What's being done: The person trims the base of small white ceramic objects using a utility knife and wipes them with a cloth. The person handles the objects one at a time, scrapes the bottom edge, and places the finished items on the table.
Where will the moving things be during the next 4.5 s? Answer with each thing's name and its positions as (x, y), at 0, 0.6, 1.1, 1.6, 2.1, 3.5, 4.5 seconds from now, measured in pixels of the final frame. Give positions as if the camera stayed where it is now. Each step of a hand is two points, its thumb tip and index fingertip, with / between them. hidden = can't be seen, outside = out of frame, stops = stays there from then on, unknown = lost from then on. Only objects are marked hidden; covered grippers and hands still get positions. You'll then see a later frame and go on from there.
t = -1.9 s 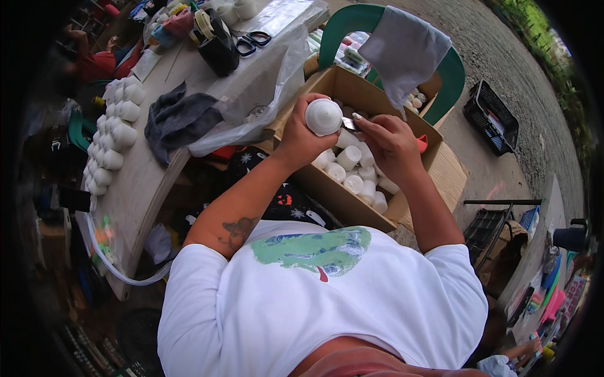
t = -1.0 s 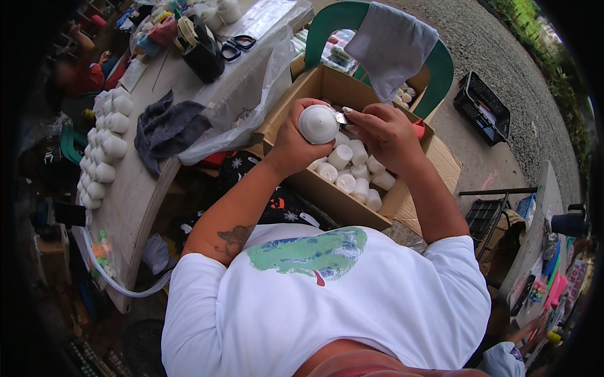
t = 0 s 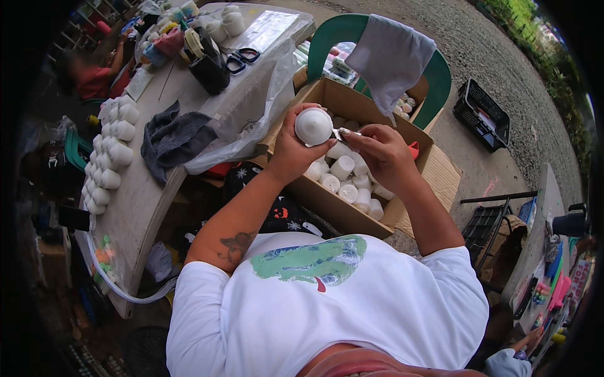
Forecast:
red utility knife: (376, 142) (379, 134) (363, 133) (371, 140) (373, 137) (377, 138) (373, 135)
left hand: (335, 143)/(317, 106) (334, 152)/(325, 117) (326, 146)/(310, 117) (328, 145)/(317, 112) (328, 153)/(319, 117) (335, 149)/(312, 118) (334, 155)/(320, 123)

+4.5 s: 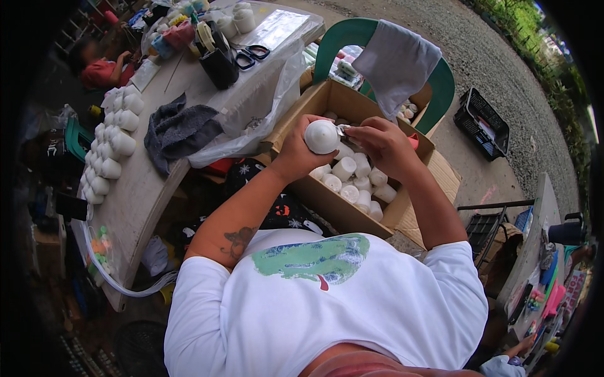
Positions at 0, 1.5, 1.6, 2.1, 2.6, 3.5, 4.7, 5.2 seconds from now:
white cylindrical piece with domed top: (322, 137) (321, 130) (322, 131) (313, 123) (313, 133) (302, 125) stops
red utility knife: (377, 137) (381, 143) (382, 143) (368, 159) (357, 147) (352, 157) (342, 132) (338, 137)
left hand: (338, 155)/(326, 123) (323, 139)/(327, 114) (325, 140)/(329, 115) (315, 133)/(316, 106) (315, 147)/(315, 114) (319, 142)/(306, 109) (309, 143)/(312, 106) (314, 141)/(309, 107)
right hand: (357, 142)/(347, 130) (365, 151)/(353, 137) (365, 151)/(353, 138) (357, 149)/(352, 139) (349, 144)/(343, 131) (347, 138)/(343, 124) (333, 133)/(327, 121) (328, 140)/(323, 130)

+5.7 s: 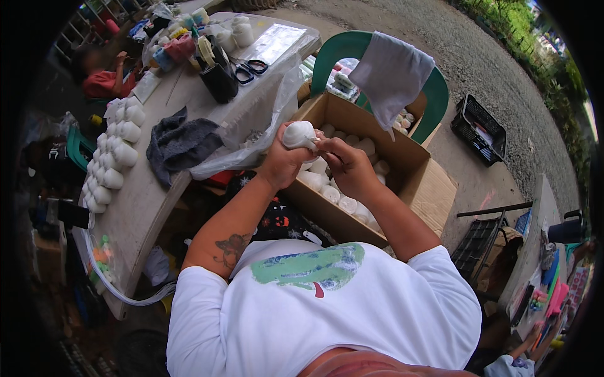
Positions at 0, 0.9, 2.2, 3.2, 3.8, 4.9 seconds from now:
white cylindrical piece with domed top: (300, 137) (294, 139) (297, 132) (261, 129) (188, 130) (162, 168)
red utility knife: (333, 156) (334, 162) (360, 143) (344, 174) hidden (167, 88)
dark gray cloth: (179, 144) (179, 144) (179, 144) (179, 144) (179, 144) (192, 140)
left hand: (315, 152)/(306, 124) (310, 156)/(298, 125) (315, 146)/(293, 115) (239, 105)/(271, 120) (173, 124)/(190, 113) (158, 159)/(166, 155)
right hand: (323, 156)/(317, 146) (329, 164)/(322, 154) (338, 150)/(326, 137) (335, 177)/(332, 172) (345, 180)/(345, 175) (195, 135)/(198, 127)

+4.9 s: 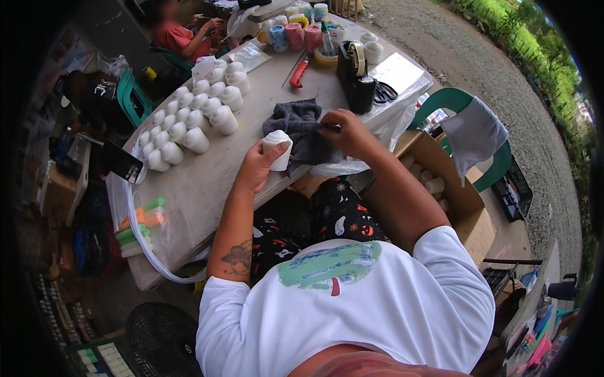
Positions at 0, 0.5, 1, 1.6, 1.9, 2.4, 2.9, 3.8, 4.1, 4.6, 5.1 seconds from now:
white cylindrical piece with domed top: (277, 151) (283, 152) (250, 140) (297, 125) (337, 131) (371, 104) (382, 139) (361, 152) (408, 139) (255, 151) (179, 164)
dark gray cloth: (304, 132) (316, 137) (324, 139) (336, 150) (348, 153) (341, 137) (348, 156) (369, 147) (386, 149) (341, 154) (349, 119)
left hand: (281, 141)/(282, 138) (287, 143)/(288, 141) (247, 126)/(254, 130) (275, 111)/(301, 114) (336, 140)/(317, 116) (346, 170)/(352, 158) (349, 157)/(347, 127) (340, 126)/(350, 129) (350, 173)/(333, 126) (272, 154)/(249, 139) (192, 155)/(173, 144)
right hand: (322, 131)/(324, 124) (353, 132)/(362, 122) (380, 117)/(362, 119) (339, 138)/(325, 137) (355, 124)/(327, 124) (390, 94)/(357, 92) (389, 122)/(368, 125) (355, 148)/(358, 131) (402, 127)/(388, 121) (361, 117)/(352, 119) (326, 125)/(322, 116)

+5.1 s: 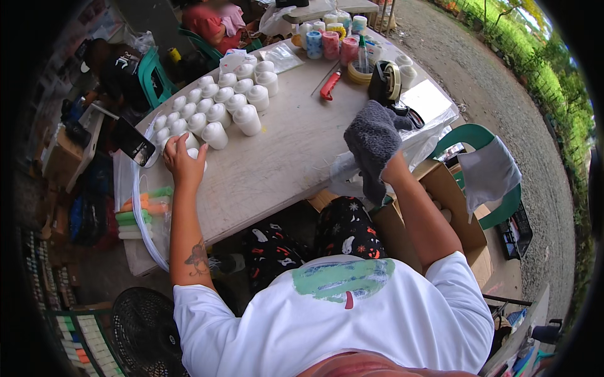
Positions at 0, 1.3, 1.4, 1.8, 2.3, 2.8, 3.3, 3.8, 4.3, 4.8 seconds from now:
dark gray cloth: (374, 141) (321, 137) (306, 119) (282, 138) (380, 162) (422, 146) (437, 187) (413, 184) (396, 158) (399, 178)
white cylindrical piece with domed top: (247, 120) (314, 171) (288, 181) (214, 177) (247, 132) (242, 131) stops
left hand: (206, 150)/(189, 136) (311, 181)/(314, 143) (287, 192)/(286, 154) (223, 185)/(210, 155) (251, 141)/(242, 110) (376, 138)/(374, 123) (427, 161)/(433, 166) (413, 172)/(420, 164) (394, 156)/(399, 146) (397, 173)/(401, 163)
right hand: (352, 146)/(349, 136) (324, 102)/(317, 107) (304, 91)/(303, 96) (256, 153)/(246, 143) (385, 154)/(373, 141) (449, 139)/(442, 120) (463, 174)/(451, 160) (448, 176)/(438, 172) (444, 213)/(447, 208) (446, 234)/(448, 234)

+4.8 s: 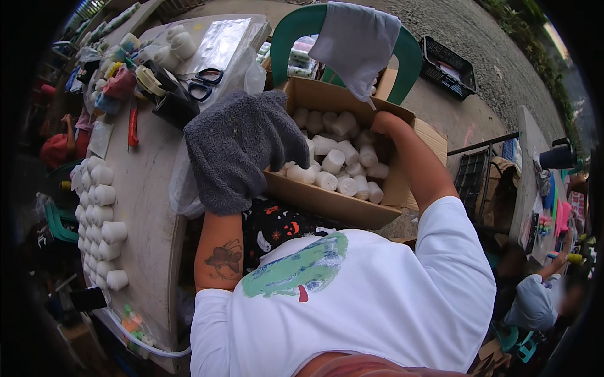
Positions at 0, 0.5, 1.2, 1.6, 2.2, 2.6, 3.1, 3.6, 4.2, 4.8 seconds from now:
dark gray cloth: (241, 146) (236, 170) (240, 178) (243, 176) (238, 180) (245, 164) (242, 173) (231, 174) (242, 170) (213, 211)
white cylindrical piece with domed top: hidden (363, 127) (282, 135) (274, 147) (244, 145) (237, 150) (228, 142) (230, 143) (233, 143) (210, 184)
left hand: (232, 146)/(232, 131) (264, 159)/(257, 140) (282, 160)/(274, 133) (290, 165)/(275, 131) (279, 155)/(262, 140) (266, 157)/(246, 134) (251, 148)/(236, 134) (271, 157)/(262, 127) (262, 156)/(247, 136) (233, 184)/(221, 167)
right hand: (370, 132)/(373, 129) (362, 122)/(370, 120) (284, 160)/(275, 117) (274, 177)/(267, 125) (310, 97)/(289, 116) (307, 85)/(293, 90) (306, 137)/(295, 150) (255, 167)/(239, 156) (284, 110)/(276, 119) (185, 109)/(184, 100)

